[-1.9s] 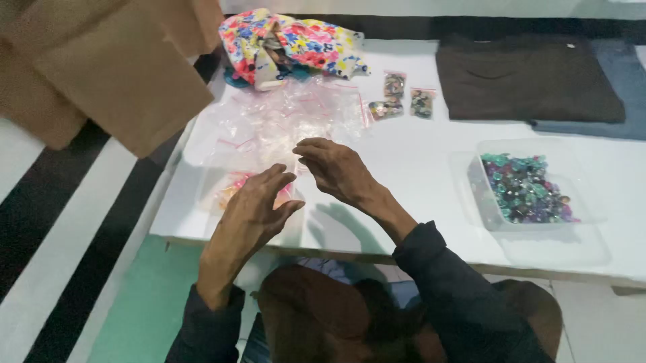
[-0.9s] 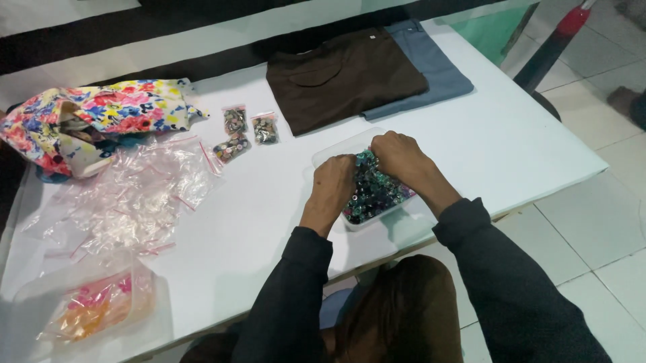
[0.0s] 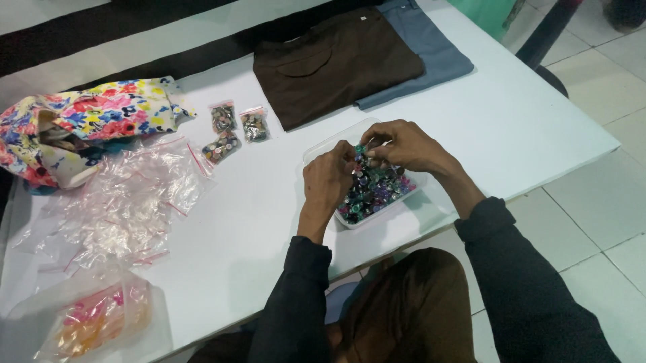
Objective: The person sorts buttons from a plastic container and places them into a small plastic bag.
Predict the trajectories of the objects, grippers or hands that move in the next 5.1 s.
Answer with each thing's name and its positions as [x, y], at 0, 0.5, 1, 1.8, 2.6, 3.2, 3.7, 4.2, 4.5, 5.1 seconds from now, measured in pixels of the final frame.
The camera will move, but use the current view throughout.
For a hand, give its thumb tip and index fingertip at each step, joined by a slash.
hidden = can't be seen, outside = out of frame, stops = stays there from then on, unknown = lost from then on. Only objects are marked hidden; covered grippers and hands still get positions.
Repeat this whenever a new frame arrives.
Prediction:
left hand: [350, 167]/[351, 157] [344, 165]/[350, 154] [344, 168]/[346, 151] [353, 165]/[357, 159] [348, 159]/[351, 151] [349, 163]/[350, 156] [356, 163]/[357, 154] [362, 162]/[363, 155] [326, 175]/[324, 170] [247, 231]/[247, 227]
right hand: [371, 155]/[362, 147] [370, 164]/[367, 163] [365, 161]/[362, 160] [365, 161]/[357, 163] [375, 148]/[365, 147] [381, 154]/[378, 156] [363, 155]/[358, 156] [365, 152]/[361, 156] [325, 162]/[324, 170] [248, 226]/[244, 222]

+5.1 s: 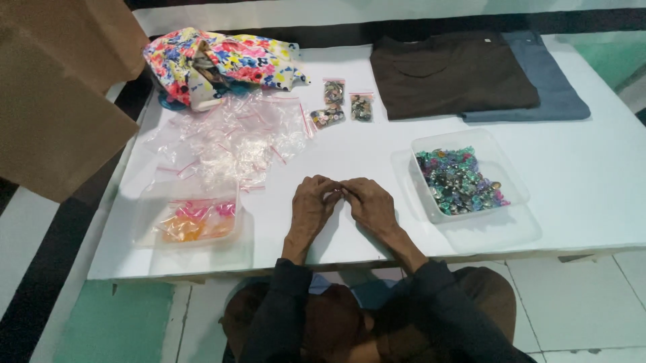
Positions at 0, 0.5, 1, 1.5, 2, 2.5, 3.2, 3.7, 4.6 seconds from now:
left hand: [338, 193]/[339, 189] [343, 193]/[340, 183] [342, 194]/[341, 182] [341, 195]/[339, 182] [342, 195]/[341, 183] [343, 193]/[341, 182] [358, 182]/[351, 170] [443, 182]/[456, 168] [453, 169]/[458, 164]
right hand: [345, 188]/[341, 184] [346, 194]/[346, 176] [346, 193]/[345, 177] [347, 193]/[346, 178] [348, 192]/[347, 175] [351, 191]/[352, 175] [427, 180]/[418, 172] [470, 159]/[467, 157] [480, 162]/[474, 162]

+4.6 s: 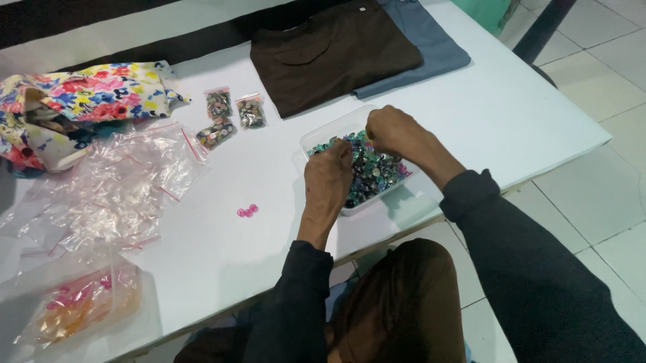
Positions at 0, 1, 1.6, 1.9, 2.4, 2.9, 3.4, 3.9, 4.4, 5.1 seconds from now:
left hand: [348, 155]/[352, 148] [351, 152]/[349, 142] [249, 220]/[244, 214] [241, 220]/[242, 214] [243, 224]/[231, 214] [264, 207]/[255, 198] [354, 167]/[362, 159] [351, 159]/[353, 141] [352, 161]/[352, 146] [354, 158]/[360, 151]
right hand: [376, 138]/[373, 139] [353, 142]/[348, 143] [264, 213]/[261, 206] [251, 215]/[250, 209] [253, 217]/[253, 204] [314, 184]/[308, 178] [398, 163]/[393, 156] [372, 145]/[361, 144] [376, 154]/[372, 151] [375, 144]/[368, 140]

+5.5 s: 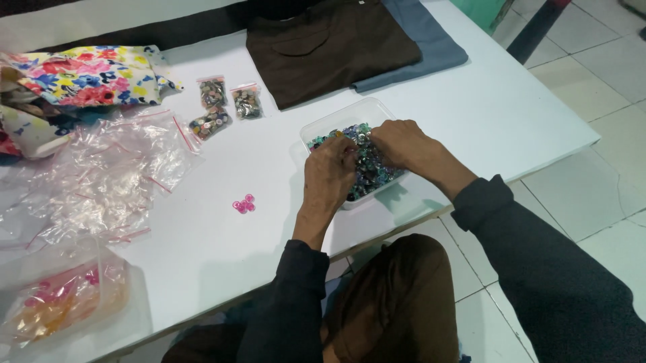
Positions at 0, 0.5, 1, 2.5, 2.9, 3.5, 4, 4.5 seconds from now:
left hand: [353, 156]/[356, 148] [351, 150]/[356, 143] [349, 152]/[355, 145] [359, 156]/[361, 150] [343, 151]/[345, 144] [239, 236]/[233, 228] [237, 233]/[220, 214] [237, 223]/[224, 207]
right hand: [386, 153]/[384, 146] [380, 139]/[376, 144] [381, 130]/[372, 132] [363, 149]/[361, 152] [352, 148]/[348, 147] [250, 225]/[248, 218] [249, 224]/[247, 198] [247, 221]/[244, 193]

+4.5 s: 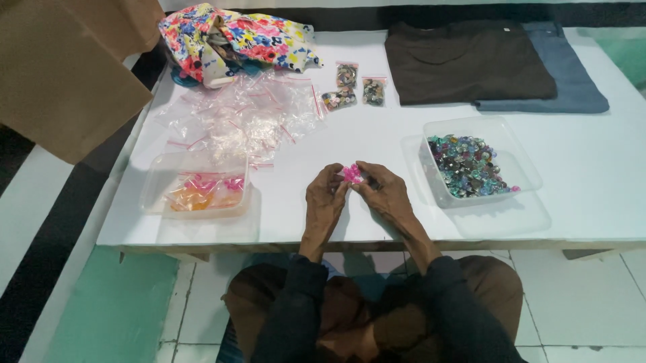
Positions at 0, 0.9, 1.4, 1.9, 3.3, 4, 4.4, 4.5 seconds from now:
small clear zip bag with red seal: hidden hidden hidden hidden [293, 142] [349, 174] [357, 160] [363, 163]
left hand: [347, 183]/[341, 166] [351, 186]/[345, 166] [349, 189]/[342, 166] [343, 177]/[335, 167] [304, 168]/[298, 155] [339, 178]/[339, 174] [368, 180]/[360, 179] [379, 184]/[375, 185]
right hand: [353, 186]/[359, 161] [359, 184]/[355, 162] [360, 185]/[356, 162] [348, 180]/[353, 163] [289, 131]/[284, 113] [366, 165]/[357, 164] [378, 172]/[388, 155] [374, 182]/[380, 171]

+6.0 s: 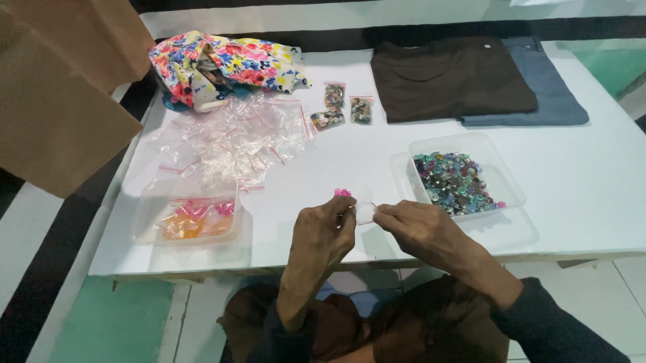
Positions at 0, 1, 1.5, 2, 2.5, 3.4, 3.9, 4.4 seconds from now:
small clear zip bag with red seal: [363, 209] [332, 221] [301, 205] [313, 204] [323, 202] [313, 204] [321, 203] [314, 204]
left hand: [348, 211]/[356, 206] [326, 221]/[325, 219] [297, 210]/[297, 205] [305, 202]/[305, 200] [319, 200]/[317, 194] [303, 199]/[301, 195] [309, 195]/[308, 192] [302, 197]/[301, 195]
right hand: [380, 218]/[368, 215] [342, 216]/[334, 210] [346, 206]/[343, 187] [355, 197]/[353, 192] [328, 191]/[319, 185] [348, 196]/[342, 194] [323, 185]/[318, 174] [340, 196]/[333, 188]

